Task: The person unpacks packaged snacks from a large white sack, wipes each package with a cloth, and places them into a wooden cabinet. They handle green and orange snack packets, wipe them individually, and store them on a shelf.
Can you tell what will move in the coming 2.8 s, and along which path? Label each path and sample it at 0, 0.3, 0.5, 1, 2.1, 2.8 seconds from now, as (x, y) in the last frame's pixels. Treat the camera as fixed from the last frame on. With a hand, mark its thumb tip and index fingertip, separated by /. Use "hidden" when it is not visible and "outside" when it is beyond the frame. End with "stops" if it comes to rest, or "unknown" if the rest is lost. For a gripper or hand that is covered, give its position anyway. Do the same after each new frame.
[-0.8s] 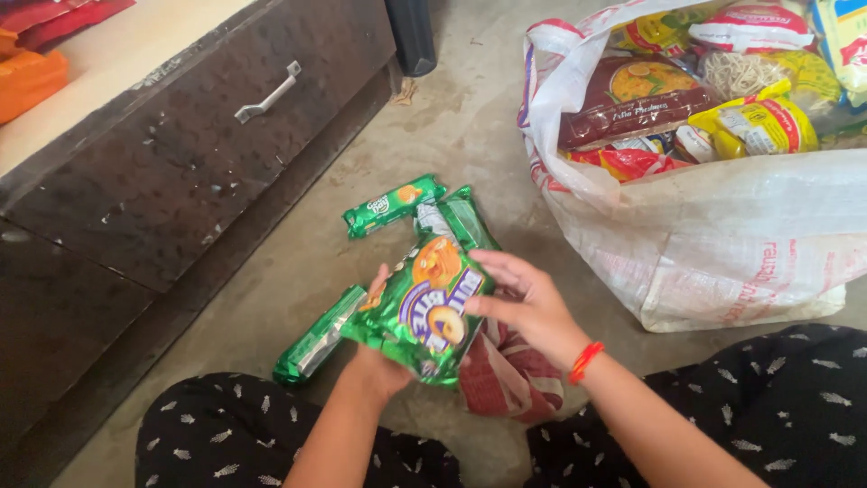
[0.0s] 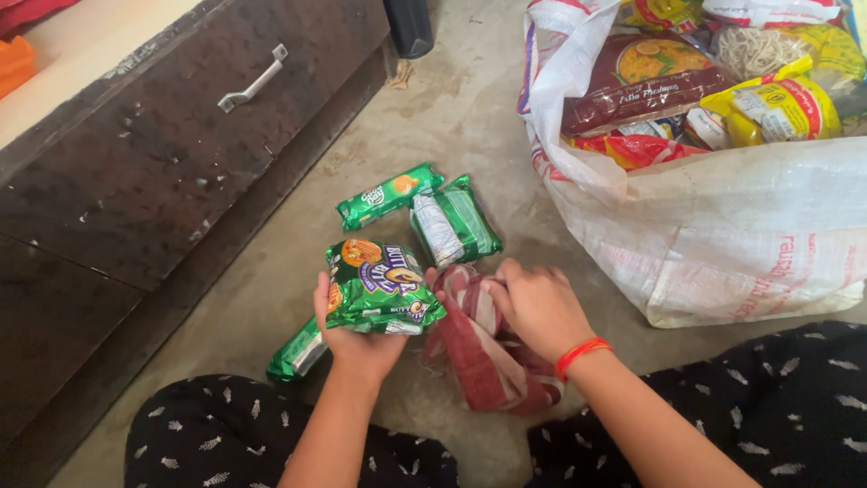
green Butter Bite cookie packet: (381, 287) (385, 285) (388, 281) (392, 276) (426, 301) (427, 320)
red and white striped cloth: (488, 346) (491, 339) (491, 333) (492, 333) (480, 322) (473, 316)
left hand: (319, 272)/(385, 246) (329, 268)/(391, 244) (338, 262)/(394, 243) (344, 254)/(403, 236) (394, 274)/(427, 268) (406, 292)/(433, 295)
right hand: (486, 286)/(503, 283) (483, 264)/(502, 266) (478, 259)/(507, 260) (470, 259)/(492, 261) (442, 263)/(441, 230) (434, 270)/(438, 234)

